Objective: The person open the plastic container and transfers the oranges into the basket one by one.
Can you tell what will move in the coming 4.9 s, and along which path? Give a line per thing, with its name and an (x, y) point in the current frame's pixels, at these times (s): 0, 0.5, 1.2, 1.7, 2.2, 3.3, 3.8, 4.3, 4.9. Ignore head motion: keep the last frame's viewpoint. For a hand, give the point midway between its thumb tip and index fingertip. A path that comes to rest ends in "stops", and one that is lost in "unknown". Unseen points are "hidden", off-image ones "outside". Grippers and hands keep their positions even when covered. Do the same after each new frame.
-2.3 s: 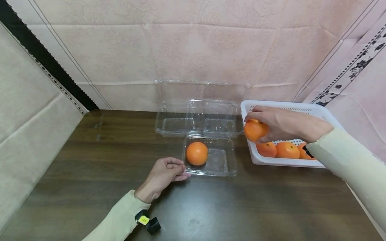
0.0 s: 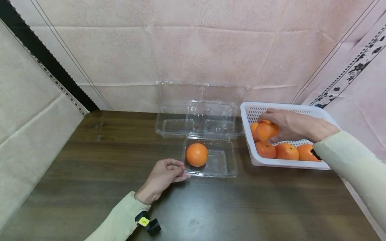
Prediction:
orange: (267, 131) (268, 131) (272, 132) (275, 132) (277, 132) (281, 132) (280, 132) stops

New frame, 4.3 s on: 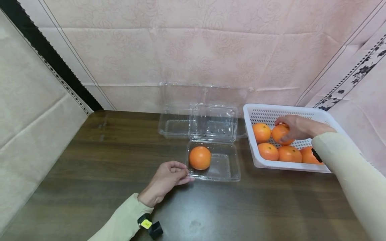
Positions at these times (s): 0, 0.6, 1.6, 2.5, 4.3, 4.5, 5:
right hand: (273, 136) (272, 134) (273, 132) (269, 130) (268, 134) (259, 135) (256, 135)

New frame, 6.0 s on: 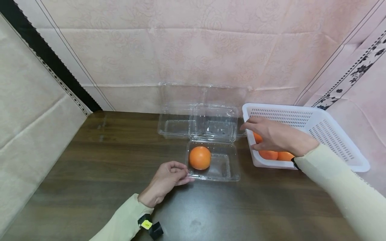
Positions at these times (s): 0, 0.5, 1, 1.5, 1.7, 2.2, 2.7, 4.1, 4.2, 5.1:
right hand: (245, 141) (241, 143) (233, 146) (229, 150) (227, 150) (221, 152) (215, 153) (198, 157) (197, 158) (196, 163)

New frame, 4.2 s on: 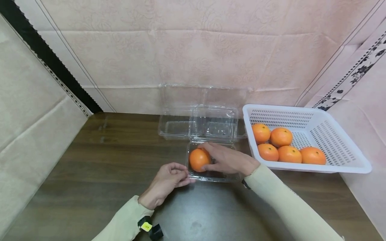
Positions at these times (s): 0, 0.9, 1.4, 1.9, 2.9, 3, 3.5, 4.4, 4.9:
orange: (200, 160) (201, 162) (206, 164) (210, 164) (221, 160) (221, 159) (227, 159) (236, 155) (243, 153)
right hand: (197, 159) (197, 164) (201, 166) (205, 167) (216, 164) (217, 163) (221, 162) (230, 159) (236, 158)

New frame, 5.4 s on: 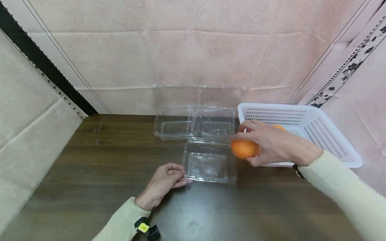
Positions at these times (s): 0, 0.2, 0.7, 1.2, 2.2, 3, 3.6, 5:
orange: (245, 147) (248, 146) (257, 143) (264, 143) (279, 139) (288, 137) (296, 136) (298, 134)
right hand: (238, 152) (240, 150) (248, 148) (256, 147) (272, 142) (278, 142) (287, 137) (291, 133)

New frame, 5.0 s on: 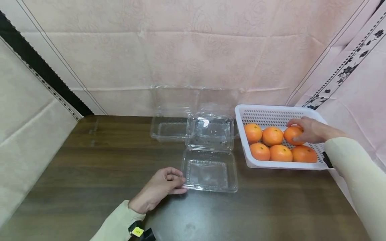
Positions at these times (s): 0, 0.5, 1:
right hand: (288, 135) (279, 138) (279, 135)

